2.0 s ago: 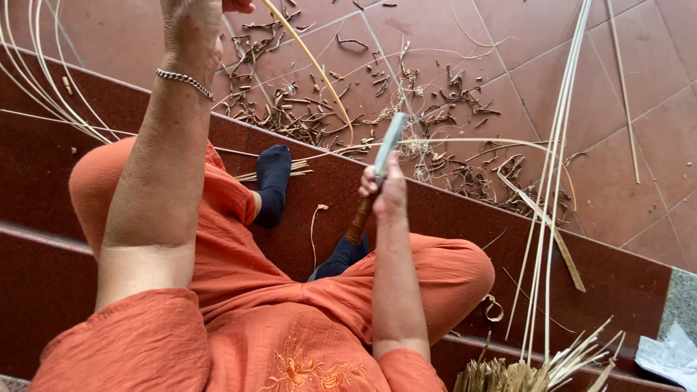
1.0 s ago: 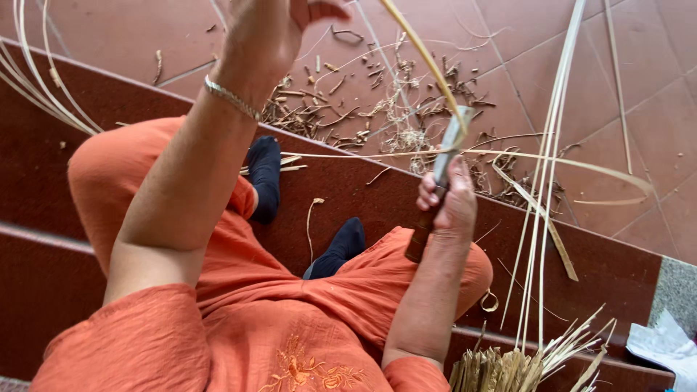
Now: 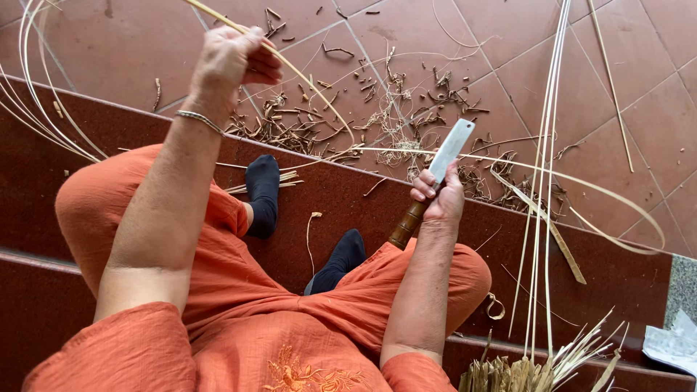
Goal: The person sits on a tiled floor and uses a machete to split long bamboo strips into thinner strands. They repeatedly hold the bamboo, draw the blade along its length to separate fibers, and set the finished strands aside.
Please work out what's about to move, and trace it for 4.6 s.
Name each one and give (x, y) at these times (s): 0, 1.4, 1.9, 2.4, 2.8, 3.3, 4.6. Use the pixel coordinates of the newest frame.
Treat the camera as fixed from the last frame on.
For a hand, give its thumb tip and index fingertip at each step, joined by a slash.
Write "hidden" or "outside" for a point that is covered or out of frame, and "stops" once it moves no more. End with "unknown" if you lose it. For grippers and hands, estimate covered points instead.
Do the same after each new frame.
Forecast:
machete with wooden handle: (433, 180) (334, 179) (393, 175) (371, 173) (387, 176) (398, 184) (432, 190)
long thin bamboo strip: (501, 161) (405, 155) (451, 152) (439, 139) (448, 158) (454, 167) (461, 174)
curved split bamboo strand: (278, 54) (274, 58) (355, 56) (301, 94) (256, 85) (227, 79) hidden
left hand: (253, 25)/(267, 46) (230, 19)/(250, 43) (266, 23)/(289, 28) (364, 122)/(369, 128) (291, 93)/(298, 100) (210, 59)/(223, 64) unknown
right hand: (460, 160)/(437, 153) (343, 150)/(334, 157) (403, 154)/(393, 154) (384, 151)/(377, 155) (407, 156)/(395, 156) (418, 160)/(401, 164) (458, 174)/(441, 175)

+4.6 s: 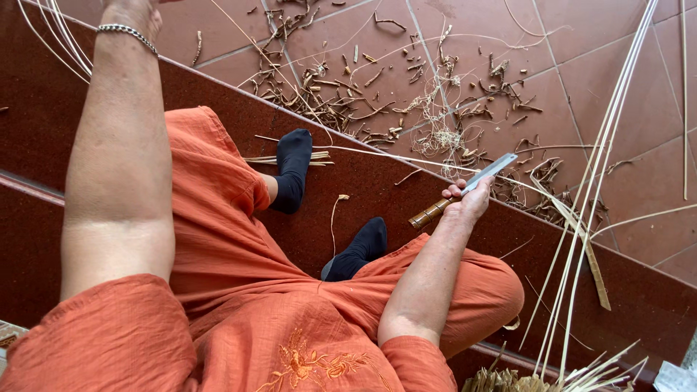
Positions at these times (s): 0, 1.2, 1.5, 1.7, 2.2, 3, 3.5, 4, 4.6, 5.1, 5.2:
machete with wooden handle: (465, 189) (324, 168) (347, 157) (356, 146) (359, 152) (365, 163) (380, 172) (412, 145) (496, 89) (406, 59) (428, 60)
long thin bamboo strip: (501, 177) (398, 144) (419, 128) (426, 115) (428, 126) (437, 137) (447, 150) (473, 137) (556, 48) (406, 2) outside
curved split bamboo strand: hidden hidden (301, 26) (295, 4) (293, 60) (219, 30) (219, 38) (189, 17) outside stops
right hand: (498, 177)/(479, 174) (329, 134)/(318, 140) (351, 126)/(343, 130) (360, 117)/(353, 126) (365, 124)/(356, 130) (379, 131)/(368, 136) (398, 143)/(384, 145) (447, 125)/(421, 131) (550, 52)/(505, 20) (442, 16)/outside (472, 14)/outside

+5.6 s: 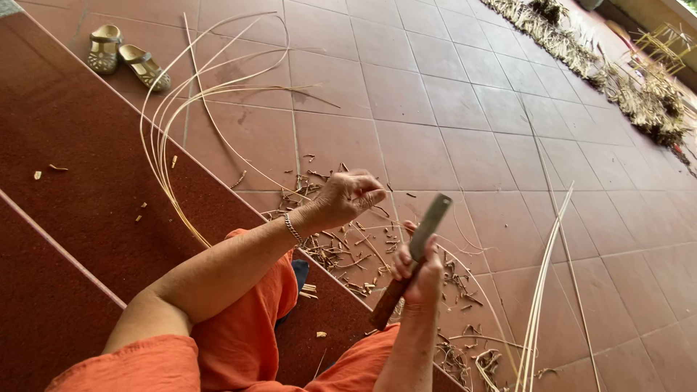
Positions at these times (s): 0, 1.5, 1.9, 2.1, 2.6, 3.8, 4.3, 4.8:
machete with wooden handle: (413, 258) (440, 306) (447, 311) (410, 291) (404, 290) (441, 305) (429, 300) (404, 292)
long thin bamboo strip: (419, 231) (406, 260) (394, 251) (402, 263) (401, 264) (395, 252) (397, 261) (403, 270)
left hand: (383, 198)/(380, 202) (354, 237)/(357, 233) (328, 214)/(328, 211) (382, 263)/(386, 248) (389, 264)/(391, 261) (341, 226)/(344, 223) (356, 237)/(367, 225) (394, 270)/(391, 267)
right hand: (437, 236)/(407, 225) (450, 294)/(447, 285) (460, 298)/(459, 289) (419, 279)/(418, 270) (418, 278)/(419, 268) (452, 292)/(451, 289) (441, 288)/(440, 284) (417, 280)/(414, 277)

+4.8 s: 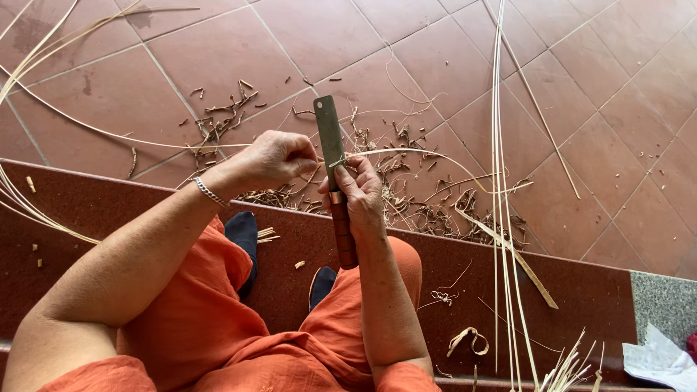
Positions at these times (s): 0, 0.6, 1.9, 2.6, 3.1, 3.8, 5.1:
machete with wooden handle: (335, 182) (376, 176) (365, 173) (335, 175) (358, 171) (362, 177) (316, 178)
long thin bamboo strip: (325, 161) (315, 150) (310, 146) (322, 155) (312, 149) (266, 125) (325, 138)
left hand: (314, 166)/(312, 164) (261, 149)/(258, 145) (266, 145)/(265, 143) (312, 158)/(311, 151) (284, 154)/(284, 152) (220, 138)/(223, 134) (305, 152)/(312, 144)
right hand: (342, 164)/(340, 162) (384, 159)/(381, 157) (373, 154)/(371, 153) (342, 159)/(341, 157) (365, 155)/(363, 152) (370, 160)/(360, 151) (321, 165)/(319, 141)

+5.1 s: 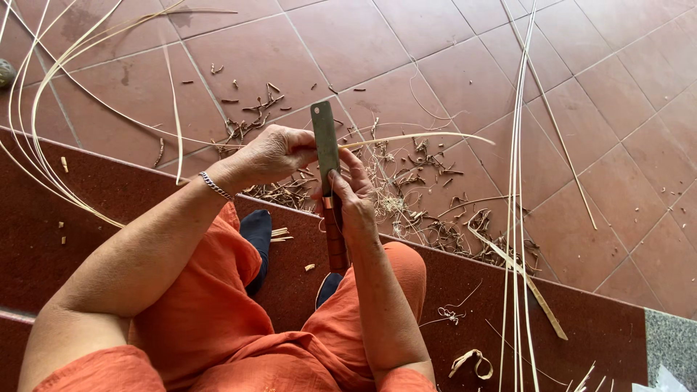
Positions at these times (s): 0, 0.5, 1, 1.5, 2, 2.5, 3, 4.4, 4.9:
machete with wooden handle: (330, 185) (359, 185) (391, 184) (365, 184) (369, 185) (393, 187) (346, 190) (444, 188) (451, 179)
long thin bamboo strip: (343, 146) (327, 159) (327, 155) (329, 163) (329, 162) (320, 156) (329, 168) (270, 112) (245, 97)
left hand: (321, 159)/(330, 151) (302, 166)/(310, 163) (267, 158)/(276, 155) (302, 172)/(308, 165) (302, 168)/(307, 165) (264, 156)/(269, 152) (319, 171)/(327, 167) (251, 123)/(257, 118) unknown
right hand: (336, 172)/(337, 149) (365, 168)/(365, 158) (397, 169)/(397, 162) (372, 169)/(373, 163) (377, 169)/(379, 164) (403, 171)/(405, 166) (352, 173)/(354, 167) (451, 174)/(462, 165) (467, 165)/(453, 164)

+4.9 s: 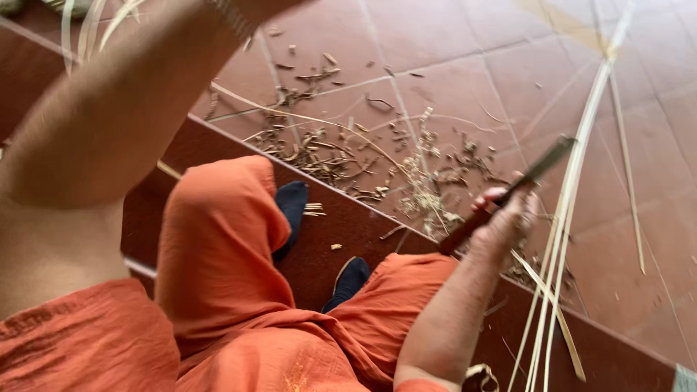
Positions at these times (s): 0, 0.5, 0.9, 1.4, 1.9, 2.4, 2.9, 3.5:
machete with wooden handle: (509, 195) (518, 189) (511, 190) (476, 180) (362, 176) (386, 170) (537, 212) (515, 219)
long thin bamboo strip: (312, 67) (290, 48) (234, 168) (238, 183) (270, 140) (274, 146) (239, 178) (234, 196)
right hand: (533, 184)/(515, 178) (535, 176)/(522, 172) (525, 178)/(513, 175) (485, 166)/(476, 160) (368, 158)/(363, 139) (397, 153)/(407, 132) (545, 204)/(534, 183) (536, 208)/(517, 197)

